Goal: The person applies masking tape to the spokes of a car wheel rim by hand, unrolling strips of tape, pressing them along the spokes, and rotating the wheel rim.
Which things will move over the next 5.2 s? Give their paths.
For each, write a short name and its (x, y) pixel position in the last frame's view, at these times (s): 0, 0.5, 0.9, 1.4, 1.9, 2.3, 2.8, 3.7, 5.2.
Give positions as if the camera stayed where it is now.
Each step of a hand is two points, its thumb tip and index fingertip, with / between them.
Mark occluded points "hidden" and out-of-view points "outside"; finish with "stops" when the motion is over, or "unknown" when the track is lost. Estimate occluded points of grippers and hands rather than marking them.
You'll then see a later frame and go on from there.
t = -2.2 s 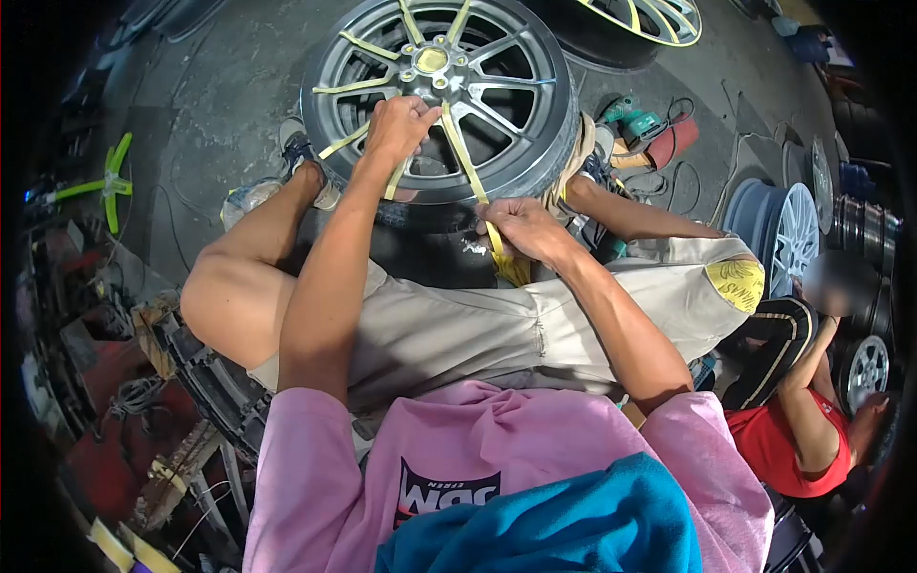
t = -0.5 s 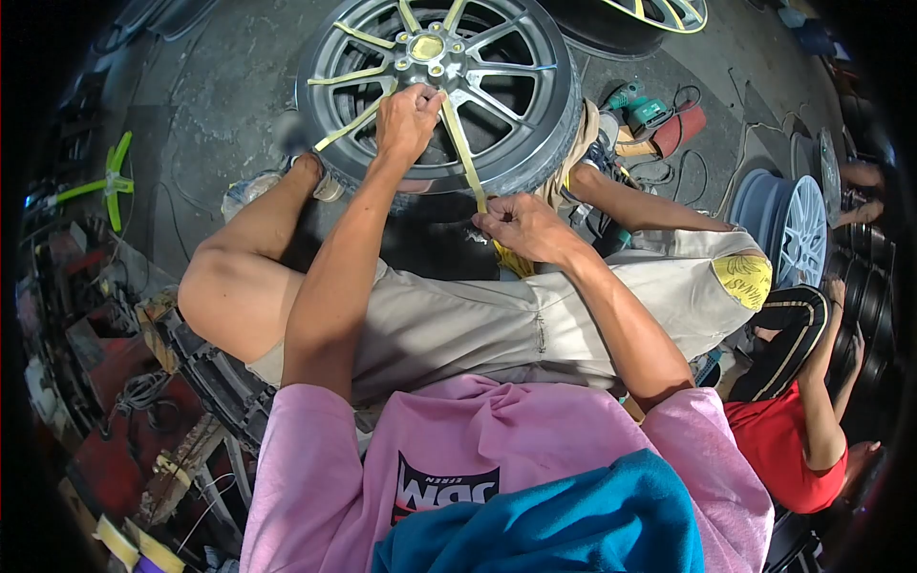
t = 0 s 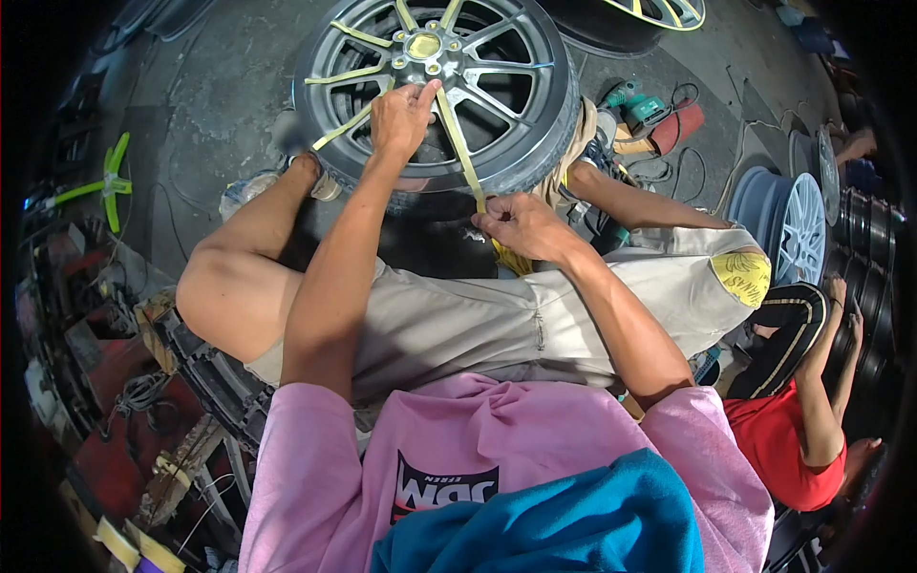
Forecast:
left hand: (439, 83)/(429, 97) (448, 92)/(436, 97) (445, 93)/(438, 100) (446, 94)/(435, 101) (447, 93)/(425, 111) (444, 91)/(422, 105) (447, 90)/(420, 107) (450, 93)/(413, 99) (452, 96)/(424, 126)
right hand: (477, 217)/(502, 230) (476, 215)/(498, 228) (470, 209)/(479, 227) (472, 202)/(480, 223) (473, 206)/(481, 223) (472, 200)/(482, 222) (473, 201)/(479, 220) (467, 206)/(478, 228) (473, 206)/(494, 221)

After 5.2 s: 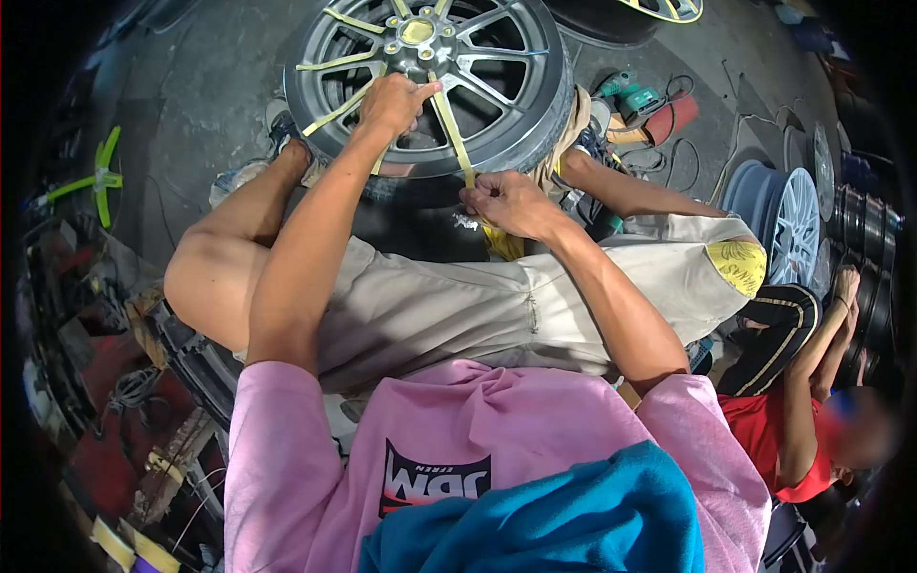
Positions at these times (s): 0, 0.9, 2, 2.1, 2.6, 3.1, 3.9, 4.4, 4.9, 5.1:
roll of yellow masking tape: (484, 219) (487, 215) (487, 210) (487, 207) (485, 220) (491, 216) (489, 212) (494, 192) (491, 213) (491, 214)
left hand: (445, 82)/(416, 112) (447, 83)/(415, 114) (458, 108)/(422, 135) (460, 109)/(423, 135) (461, 121)/(422, 144) (463, 127)/(416, 145) (454, 119)/(440, 113) (451, 120)/(440, 110) stops
right hand: (465, 192)/(486, 208) (471, 191)/(491, 206) (462, 181)/(474, 206) (464, 175)/(473, 203) (461, 186)/(474, 214) (467, 188)/(482, 211) (469, 188)/(484, 207) (471, 159)/(477, 187) (469, 190)/(487, 209) (469, 189)/(485, 213)

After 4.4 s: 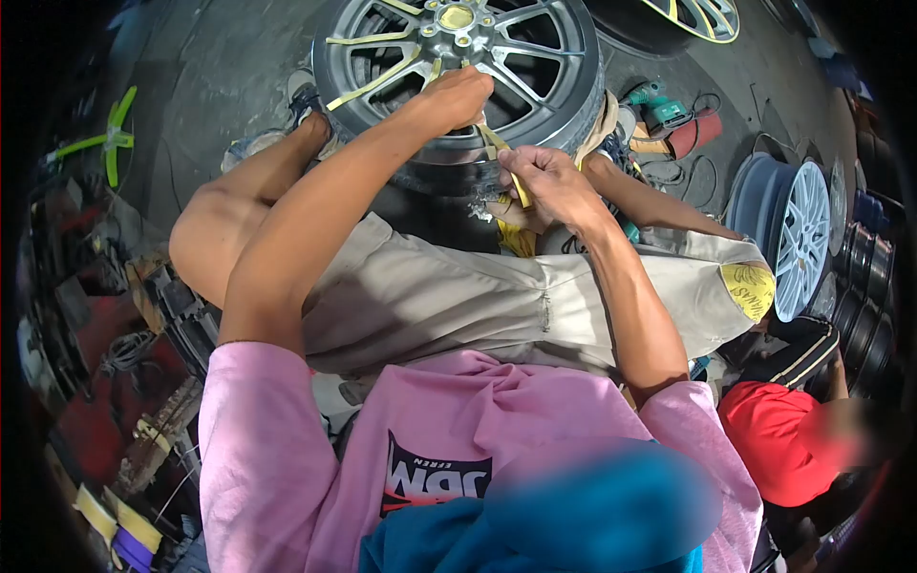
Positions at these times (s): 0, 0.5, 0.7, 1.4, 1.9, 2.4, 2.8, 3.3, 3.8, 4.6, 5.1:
roll of yellow masking tape: (520, 188) (512, 208) (513, 209) (516, 221) (515, 218) (517, 232) (519, 221) (577, 184) (658, 64) (601, 34) (605, 84)
left hand: (480, 110)/(471, 99) (484, 119)/(475, 105) (480, 117)/(472, 103) (493, 124)/(461, 133) (494, 126)/(452, 134) (493, 132)/(450, 135) (495, 157)/(456, 146) (489, 154)/(459, 133) (331, 20)/(305, 49) (333, 4)/(325, 47) outside
right hand: (501, 151)/(503, 180) (494, 182)/(509, 203) (493, 182)/(506, 207) (496, 184)/(505, 210) (497, 181)/(496, 202) (494, 201)/(504, 222) (494, 200)/(503, 216) (566, 180)/(584, 180) (650, 62)/(658, 78) (590, 23)/(595, 44) (607, 53)/(598, 65)

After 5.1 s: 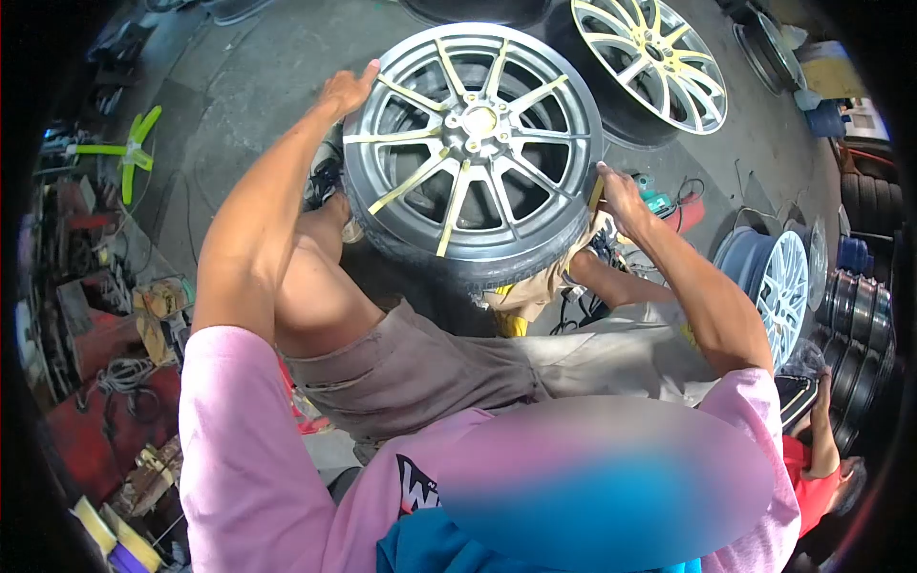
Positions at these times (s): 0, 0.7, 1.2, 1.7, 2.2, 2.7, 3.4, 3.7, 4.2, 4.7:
roll of yellow masking tape: (598, 191) (604, 138) (622, 149) (617, 164) (607, 172) (606, 180) (597, 185) (595, 187) (595, 191) (594, 200)
left hand: (381, 58)/(350, 77) (382, 69)/(362, 71) (438, 64)/(427, 73) (446, 59)/(435, 74) (450, 52)/(432, 73) (452, 54)/(438, 74) (441, 41)/(433, 62) (449, 46)/(437, 62) (443, 43)/(437, 57) (432, 20)/(418, 42)
right hand: (601, 162)/(593, 170) (597, 148)/(608, 155) (614, 175)/(623, 180) (609, 191)/(619, 192) (600, 201)/(608, 198) (602, 205)/(614, 209) (593, 218)/(604, 212) (593, 221)/(602, 212) (593, 226)/(602, 217) (593, 243)/(607, 229)

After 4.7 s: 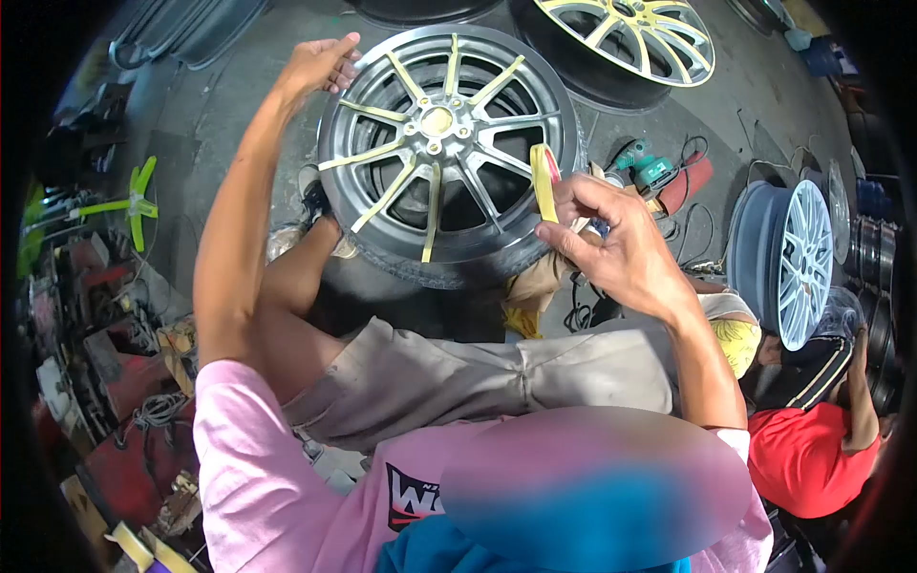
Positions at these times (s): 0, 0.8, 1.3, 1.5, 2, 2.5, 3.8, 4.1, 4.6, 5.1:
roll of yellow masking tape: (545, 182) (495, 229) (498, 236) (498, 234) (497, 227) (488, 258) (469, 316) (477, 323) (535, 330) (465, 252)
left hand: (360, 31)/(357, 55) (465, 227)/(475, 194) (470, 247)/(481, 226) (473, 257)/(479, 238) (471, 253)/(469, 241) (466, 230)/(476, 214) (461, 291)/(448, 259) (469, 290)/(454, 262) (516, 288)/(515, 269) (402, 160)/(379, 143)
right hand: (550, 231)/(567, 212) (507, 276)/(519, 253) (514, 284)/(515, 263) (516, 285)/(516, 264) (505, 279)/(509, 256) (518, 243)/(523, 207) (499, 280)/(501, 260) (500, 286)/(506, 268) (543, 274)/(565, 260) (469, 316)/(486, 277)

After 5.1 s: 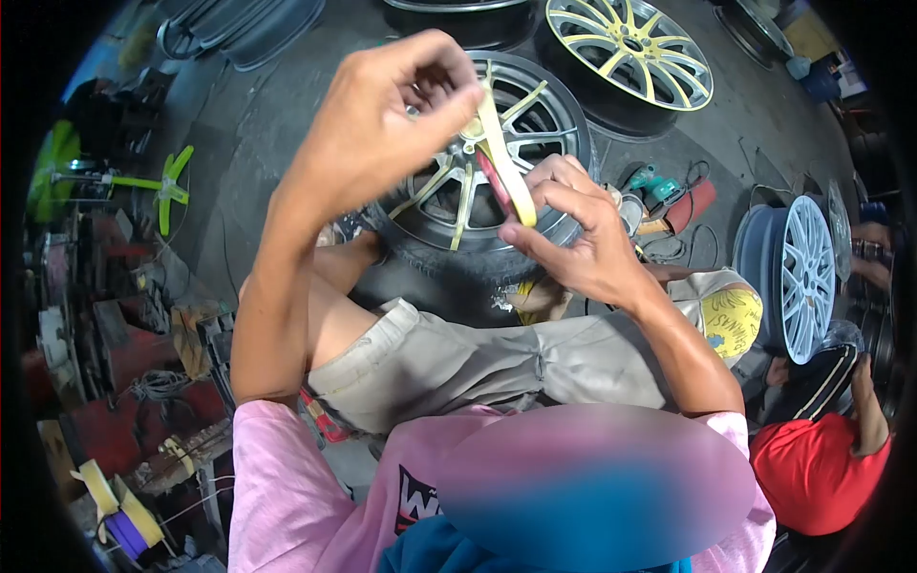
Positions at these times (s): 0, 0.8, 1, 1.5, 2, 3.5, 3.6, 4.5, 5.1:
roll of yellow masking tape: (506, 183) (547, 289) (547, 277) (543, 276) (543, 274) stops
left hand: (475, 96)/(460, 87) (489, 186)/(481, 187) (489, 169)/(480, 170) (493, 163)/(486, 165) (492, 163)/(485, 164) (497, 162)/(492, 168) (497, 162)/(489, 169) (500, 168)/(487, 186) (501, 171)/(483, 191)
right hand: (506, 238)/(521, 205) (528, 265)/(534, 280) (529, 252)/(534, 268) (528, 252)/(532, 268) (529, 251)/(531, 266) (531, 254)/(538, 264) (531, 253)/(536, 264) (530, 247)/(534, 263) (530, 241)/(531, 258)

